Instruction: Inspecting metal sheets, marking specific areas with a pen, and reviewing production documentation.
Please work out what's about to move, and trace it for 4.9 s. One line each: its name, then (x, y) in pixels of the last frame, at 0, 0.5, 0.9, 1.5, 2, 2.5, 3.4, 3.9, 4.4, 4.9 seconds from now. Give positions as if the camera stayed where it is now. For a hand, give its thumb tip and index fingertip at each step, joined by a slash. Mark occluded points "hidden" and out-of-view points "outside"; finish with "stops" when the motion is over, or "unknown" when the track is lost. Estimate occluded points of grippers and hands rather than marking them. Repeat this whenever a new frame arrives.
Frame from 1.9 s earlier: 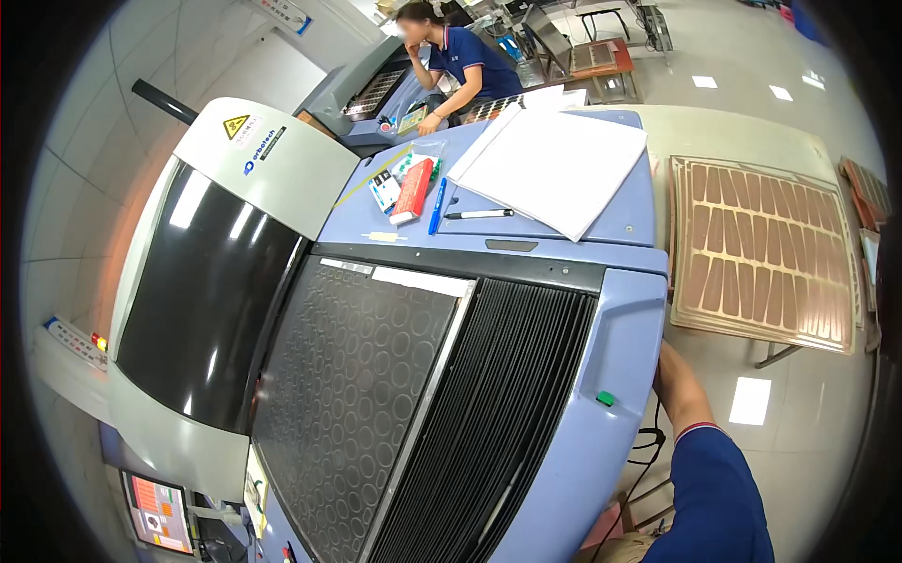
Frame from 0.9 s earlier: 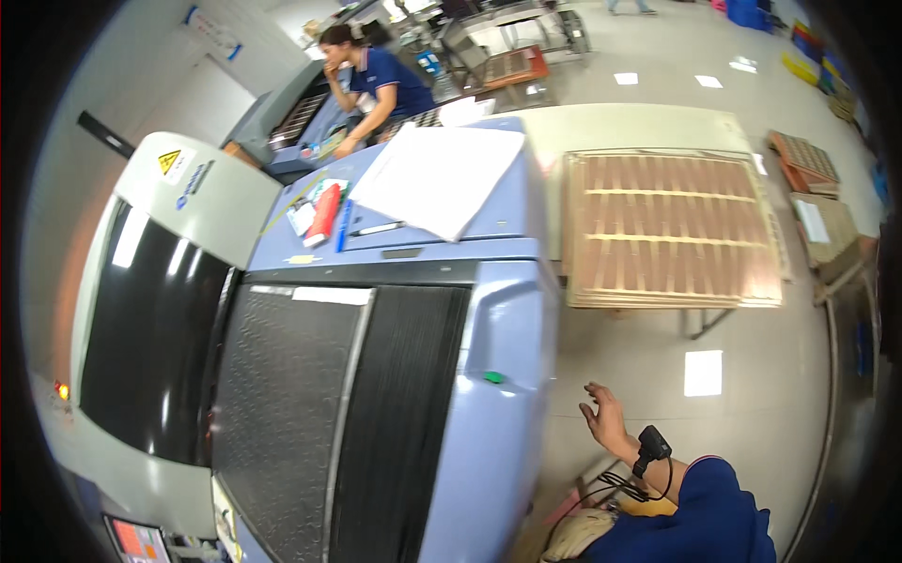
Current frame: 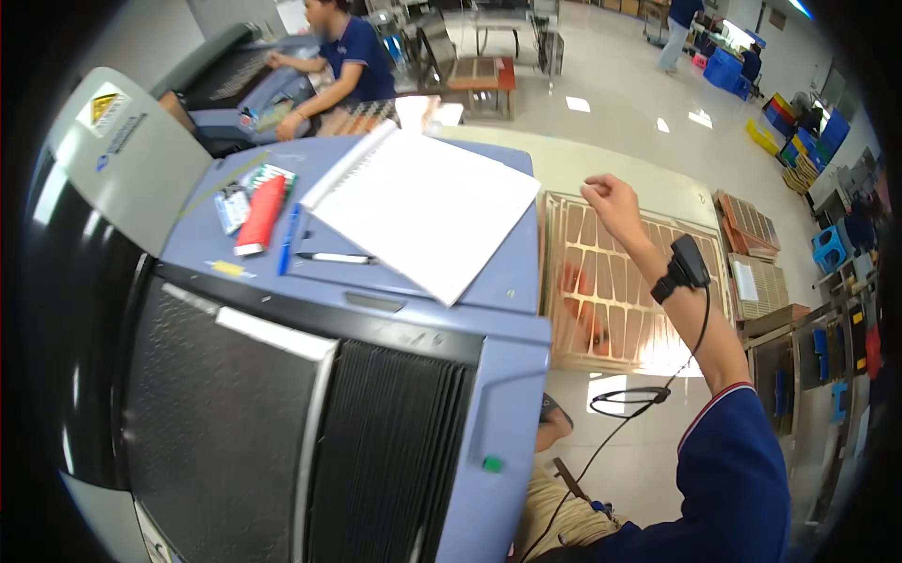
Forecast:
stack of pink documents in plastic sleeves: (508, 186) (508, 186) (468, 174) (478, 189) (470, 176) (468, 190) (656, 158) outside outside outside
left hand: outside outside outside/(332, 549) outside/(348, 545) (392, 547)/(365, 540) outside/(377, 562) outside outside outside outside
right hand: (584, 185)/(587, 180) (500, 210)/(511, 181) (466, 216)/(484, 181) (424, 198)/(421, 193) (472, 211)/(480, 170) (477, 216)/(482, 203) (726, 207)/(716, 194) (575, 557)/(519, 517) outside outside/(550, 561)

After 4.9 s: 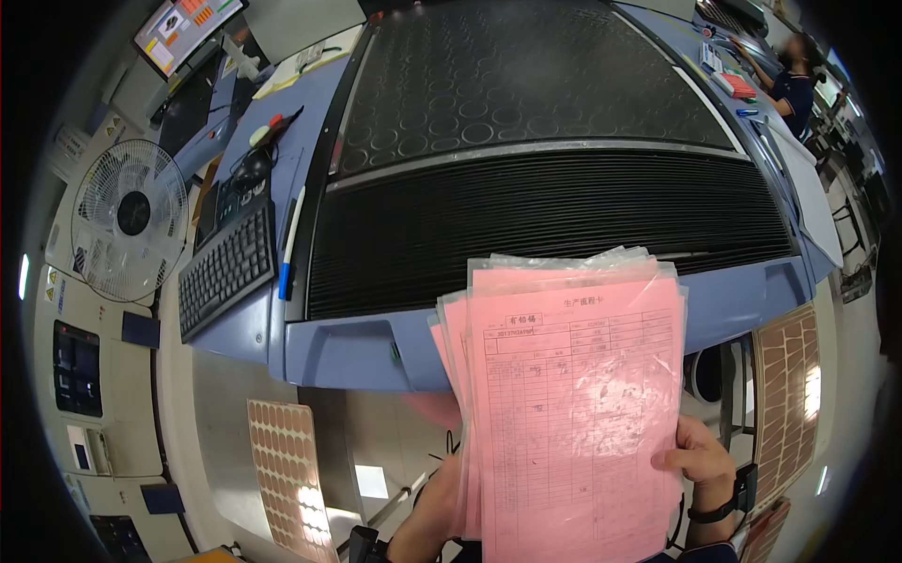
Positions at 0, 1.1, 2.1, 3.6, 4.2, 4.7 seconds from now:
stack of pink documents in plastic sleeves: (571, 408) (612, 329) (661, 240) (645, 271) (646, 265) (630, 262)
left hand: (452, 461)/(483, 443) (492, 515)/(498, 467) (269, 490)/(268, 474) (308, 449)/(311, 439) (317, 447)/(320, 438) (337, 449)/(338, 440)
right hand: (656, 458)/(641, 423) (714, 337)/(713, 318) (722, 270)/(718, 260) (720, 284)/(711, 273) (727, 282)/(717, 272) (712, 282)/(698, 267)

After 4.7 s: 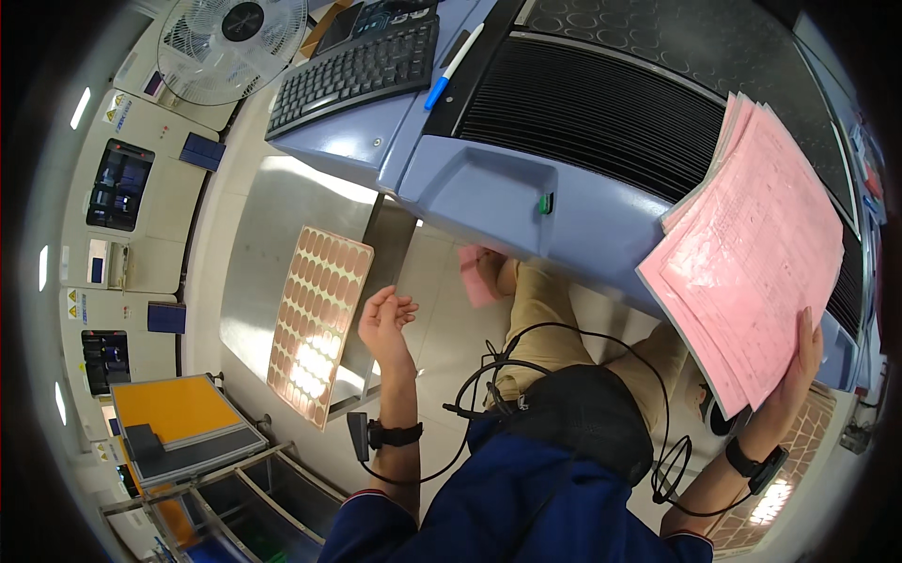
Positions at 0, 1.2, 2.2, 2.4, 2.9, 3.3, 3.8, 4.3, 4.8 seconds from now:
stack of pink documents in plastic sleeves: (751, 253) (771, 262) (791, 271) (794, 271) (774, 278) (659, 327) (667, 344) (675, 347) (673, 350)
loose pink paper sheet: (478, 277) (447, 300) (384, 302) (382, 294) (374, 289) stops
left hand: (390, 298)/(394, 290) (442, 315)/(439, 301) (384, 316)/(393, 312) (374, 304)/(388, 299) (403, 305)/(410, 299) (570, 349)/(581, 338) (593, 372)/(590, 357) (575, 360)/(587, 356) (589, 374)/(594, 363)
right hand: (806, 313)/(797, 295) (816, 315)/(807, 307) (810, 351)/(812, 334) (811, 353)/(813, 337) (811, 340)/(809, 334) (716, 396)/(711, 371) (723, 397)/(717, 380) (749, 403)/(740, 401) (721, 415)/(717, 407)

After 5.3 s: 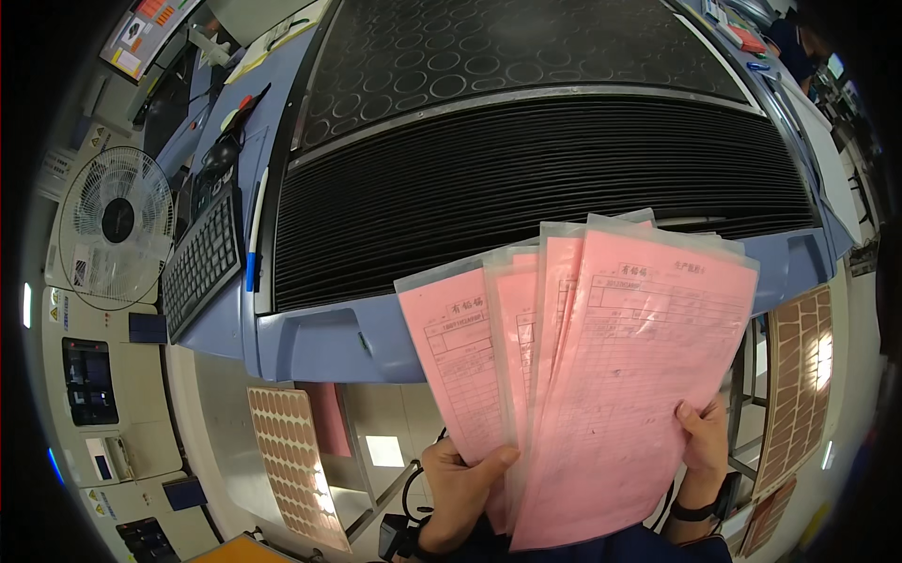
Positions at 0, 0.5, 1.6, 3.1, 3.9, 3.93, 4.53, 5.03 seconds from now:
stack of pink documents in plastic sleeves: (592, 380) (600, 379) (590, 364) (581, 356) (584, 358) (585, 357) stops
single pink document in plastic sleeve: hidden hidden (480, 315) (451, 292) (444, 291) (445, 291) (443, 287) (432, 299)
left hand: (500, 442)/(501, 437) (512, 440)/(517, 440) (505, 442)/(496, 448) (502, 431)/(496, 434) (511, 438)/(498, 425) (515, 438)/(500, 425) (509, 437)/(495, 420) (487, 431)/(446, 385)
right hand: (681, 404)/(674, 381) (682, 405)/(677, 381) (699, 400)/(694, 377) (717, 397)/(712, 370) (708, 398)/(701, 374) (706, 398)/(698, 374) (716, 396)/(709, 371) (717, 397)/(713, 368)

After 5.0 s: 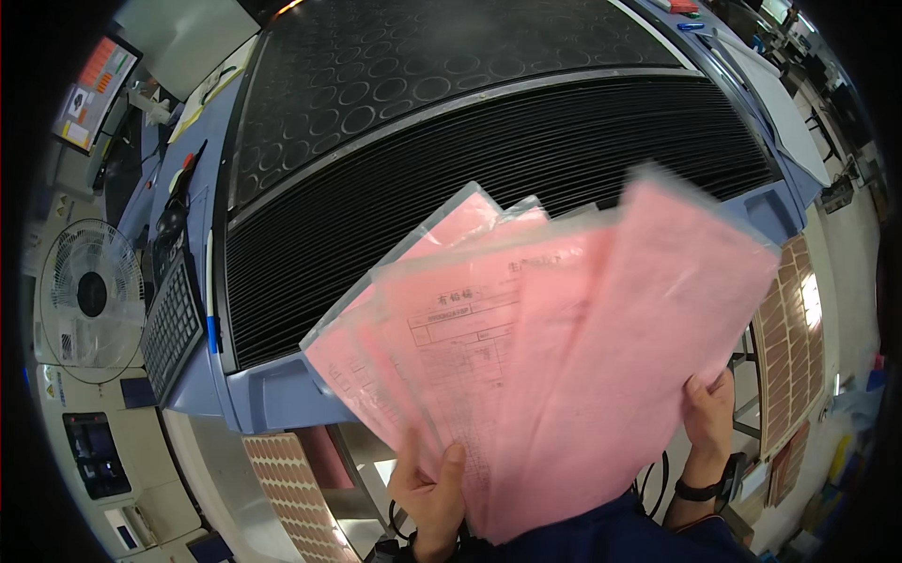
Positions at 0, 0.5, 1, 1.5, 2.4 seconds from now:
stack of pink documents in plastic sleeves: (550, 359) (549, 367) (542, 382) (548, 343) outside
single pink document in plastic sleeve: (381, 331) (378, 350) (405, 334) (241, 382) hidden
left hand: (457, 450)/(410, 411) (464, 450)/(438, 432) (405, 441)/(403, 433) (178, 479)/(166, 459) (210, 262)/(170, 216)
right hand: (694, 377)/(687, 347) (687, 363)/(679, 338) (622, 395)/(610, 362) (623, 354)/(604, 334) (564, 62)/outside

